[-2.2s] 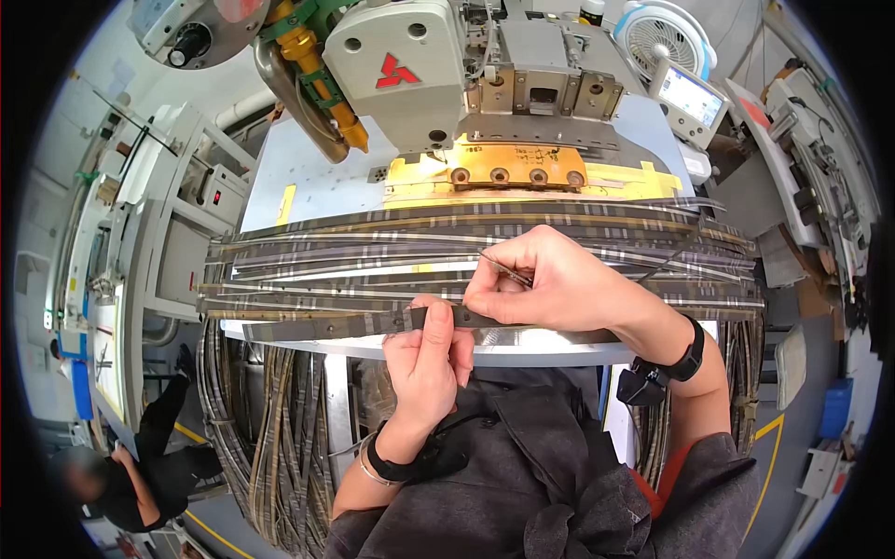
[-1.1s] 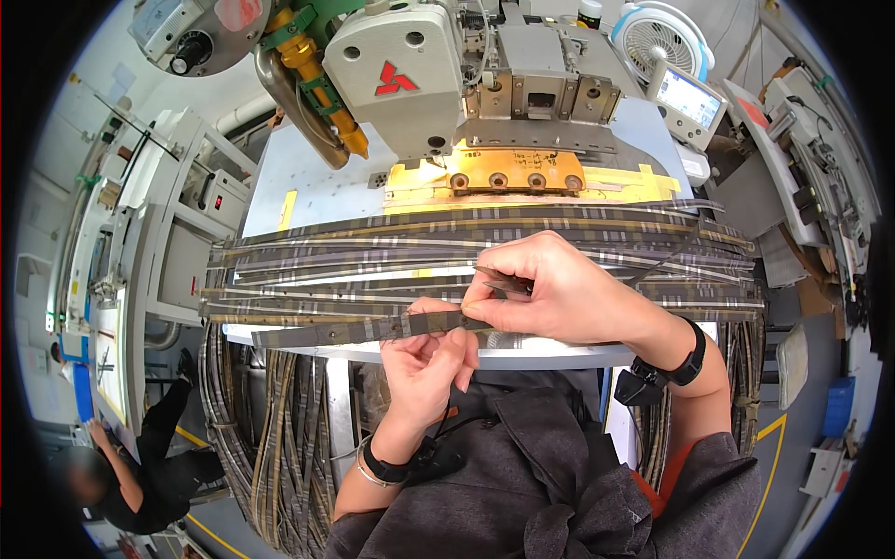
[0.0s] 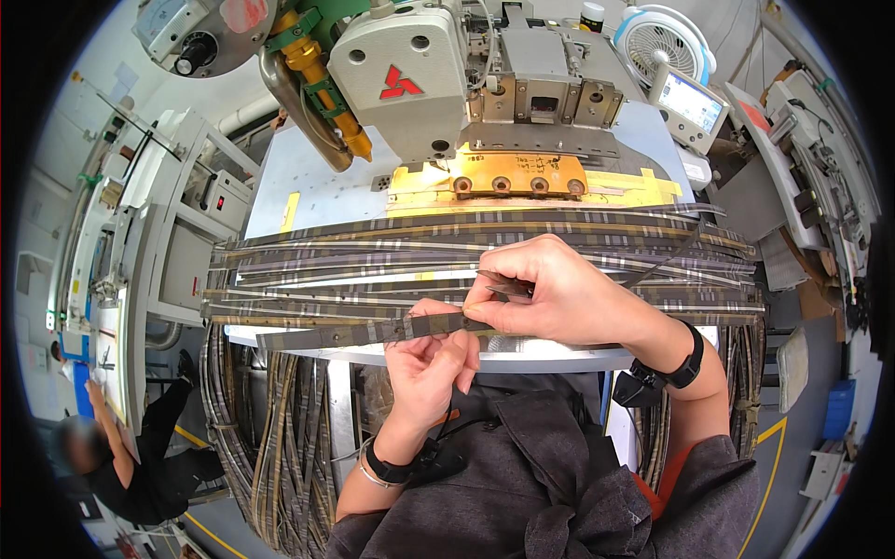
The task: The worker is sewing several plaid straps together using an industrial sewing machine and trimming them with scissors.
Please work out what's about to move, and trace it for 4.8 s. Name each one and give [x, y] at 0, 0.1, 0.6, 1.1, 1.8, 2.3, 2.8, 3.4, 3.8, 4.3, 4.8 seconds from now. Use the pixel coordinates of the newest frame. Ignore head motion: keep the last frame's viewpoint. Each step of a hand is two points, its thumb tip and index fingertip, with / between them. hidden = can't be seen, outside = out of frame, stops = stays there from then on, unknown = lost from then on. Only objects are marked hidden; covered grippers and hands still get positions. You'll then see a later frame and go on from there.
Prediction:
dark plaid strap: [480, 321] [479, 321] [478, 319] [483, 317] [478, 344] [454, 282] [474, 297] [469, 290] hidden hidden hidden
dark plaid strap: hidden hidden hidden hidden hidden [447, 219] [492, 220] [503, 216] [512, 212] [541, 207] [559, 210]
small metal thread scissors: [506, 286] [506, 286] [521, 366] [508, 389] [534, 361] hidden hidden hidden hidden hidden hidden
left hand: [461, 332]/[461, 316] [460, 334]/[462, 319] [427, 317]/[453, 314] [428, 320]/[459, 318] [440, 358]/[439, 338] [258, 294]/[273, 323] [275, 295]/[270, 321] [415, 286]/[408, 249] [436, 270]/[417, 221] [460, 260]/[434, 210] [478, 256]/[452, 204]
right hand: [485, 311]/[491, 307] [484, 311]/[489, 306] [497, 343]/[469, 321] [513, 356]/[511, 346] [538, 340]/[514, 321] [735, 241]/[736, 246] [662, 242]/[665, 231] [630, 216]/[639, 203] [634, 224]/[632, 193] [655, 219]/[646, 200] [666, 220]/[655, 203]

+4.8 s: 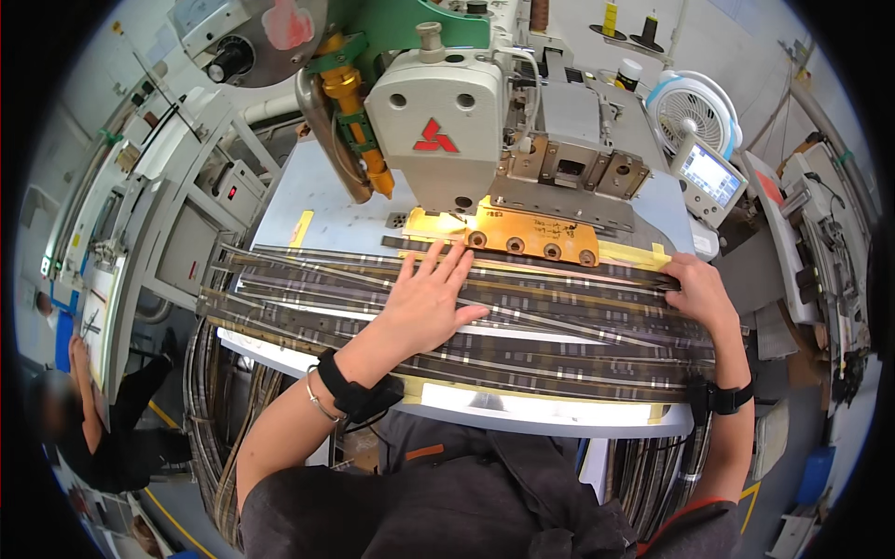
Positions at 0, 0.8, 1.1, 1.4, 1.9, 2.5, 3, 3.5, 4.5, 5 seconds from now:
dark plaid strap: [566, 273] [574, 269] [577, 268] [578, 265] [579, 263] [583, 265] [589, 267] hidden hidden [565, 244]
left hand: [481, 310]/[464, 253] [488, 304]/[454, 244] [485, 303]/[448, 240] [486, 304]/[460, 245] [479, 307]/[455, 248] [467, 308]/[435, 248] [506, 387]/[484, 327] [490, 376]/[462, 323] [437, 356]/[412, 307] [425, 361]/[404, 309]
right hand: [669, 295]/[661, 277] [656, 280]/[644, 263] [651, 280]/[639, 263] [645, 276]/[629, 258] [548, 297]/[538, 267] [642, 302]/[633, 280] [576, 334]/[588, 275] [567, 323]/[570, 262] [539, 314]/[541, 256] [525, 320]/[531, 260]

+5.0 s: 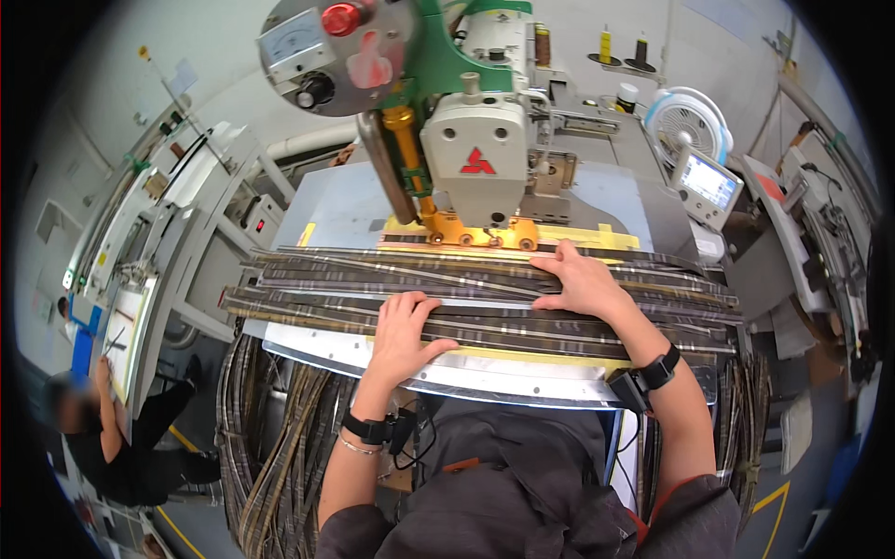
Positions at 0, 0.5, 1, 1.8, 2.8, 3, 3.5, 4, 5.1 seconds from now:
left hand: [455, 346]/[437, 303] [440, 340]/[411, 297] [431, 336]/[405, 299] stops
right hand: [536, 309]/[538, 261] [522, 311]/[522, 265] [505, 306]/[506, 263] [495, 310]/[502, 270] [497, 310]/[501, 268] [488, 306]/[499, 267] [487, 307]/[497, 271] [488, 308]/[494, 266] [540, 313]/[539, 267]

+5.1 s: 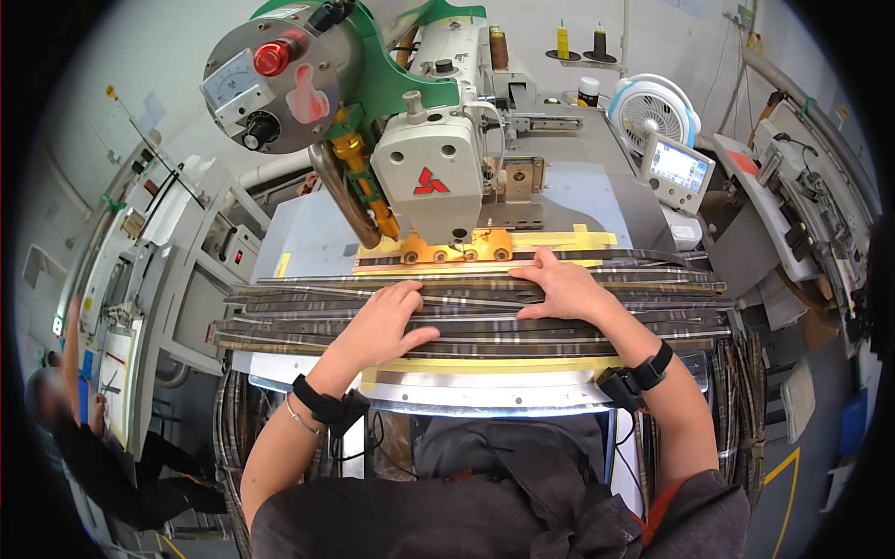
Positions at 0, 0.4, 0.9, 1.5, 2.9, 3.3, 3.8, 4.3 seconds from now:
dark plaid strap: [552, 256] [575, 255] [573, 255] [560, 256] stops
left hand: [433, 335]/[414, 312] [465, 304]/[459, 276] [498, 308]/[477, 265] [495, 308]/[471, 263] [477, 355]/[457, 316] [477, 356]/[455, 316] [467, 354]/[452, 317] [466, 355]/[453, 315]
right hand: [519, 321]/[513, 274] [572, 317]/[565, 272] [570, 318]/[565, 272] [564, 318]/[558, 271] [560, 312]/[555, 268] [561, 314]/[554, 268] [553, 313]/[549, 269] [552, 312]/[549, 267]

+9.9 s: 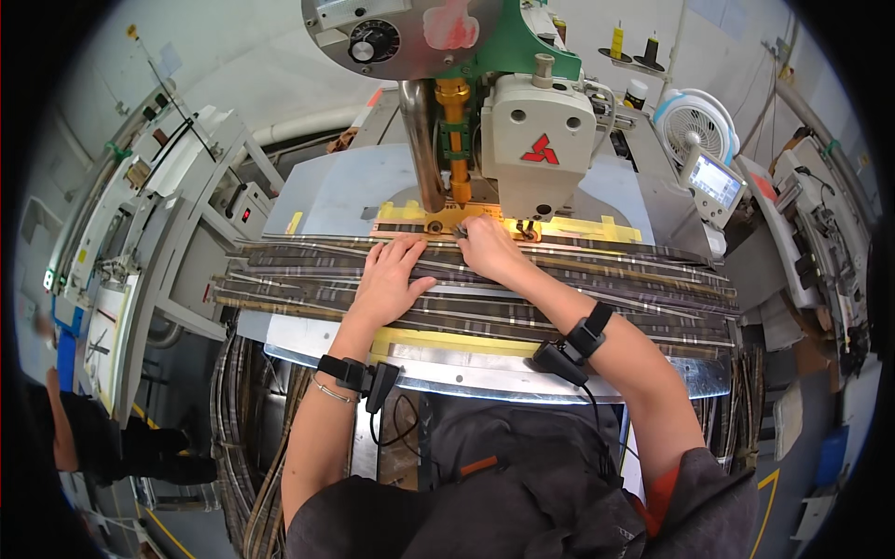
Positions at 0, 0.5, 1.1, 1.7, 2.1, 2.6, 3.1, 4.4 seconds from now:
dark plaid strap: [552, 240] [552, 240] [552, 240] [555, 241] [555, 240] [567, 246] [573, 247] [485, 336]
small metal thread scissors: [463, 231] [483, 230] [486, 277] [509, 262] [523, 252] [540, 242] [571, 211] [513, 304]
left hand: [430, 282]/[422, 243] [429, 282]/[420, 243] [420, 282]/[415, 243] [434, 310]/[428, 275] [450, 337]/[436, 290] [451, 340]/[442, 295] [466, 347]/[456, 300] [445, 320]/[450, 332]
right hand: [464, 242]/[467, 236] [495, 252]/[492, 238] [492, 285]/[492, 261] [546, 301]/[545, 260] [547, 299]/[544, 261] [539, 256]/[544, 240] [560, 215]/[564, 207] [511, 314]/[504, 309]

